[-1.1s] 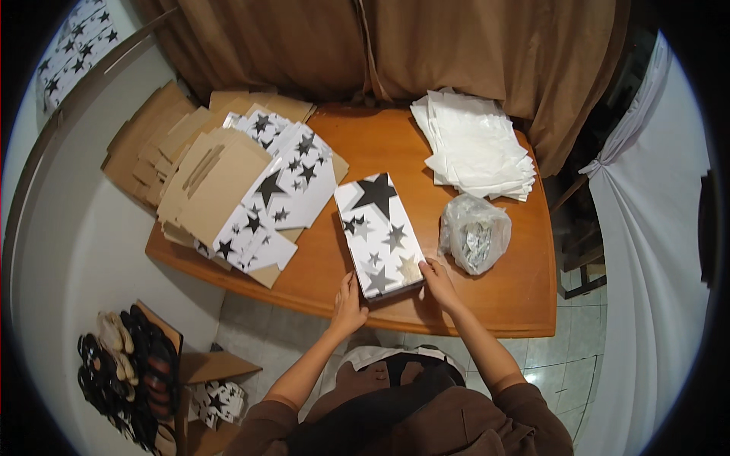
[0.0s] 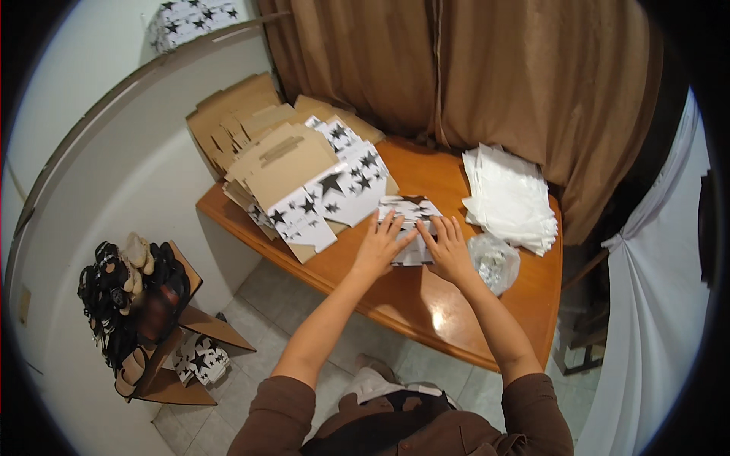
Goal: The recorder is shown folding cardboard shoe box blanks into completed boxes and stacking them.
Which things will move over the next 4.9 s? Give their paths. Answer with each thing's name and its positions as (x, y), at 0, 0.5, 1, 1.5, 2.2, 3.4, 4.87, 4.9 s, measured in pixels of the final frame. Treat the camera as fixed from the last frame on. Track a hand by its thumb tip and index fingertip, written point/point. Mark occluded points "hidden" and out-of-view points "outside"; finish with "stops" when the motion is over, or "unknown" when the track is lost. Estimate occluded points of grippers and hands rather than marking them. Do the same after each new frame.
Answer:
white star-patterned shoe box: (409, 229) (327, 116) (152, 53) outside outside outside (156, 3) (156, 3)
left hand: (390, 263)/(419, 226) (328, 155)/(354, 111) (167, 95)/(173, 57) (133, 23)/outside (148, 18)/outside (157, 0)/(143, 5) (219, 110)/(220, 97) (223, 120)/(225, 107)
right hand: (430, 259)/(420, 221) (378, 152)/(364, 100) (208, 61)/(172, 51) (173, 0)/outside outside outside (227, 105)/(226, 95) (232, 115)/(231, 106)

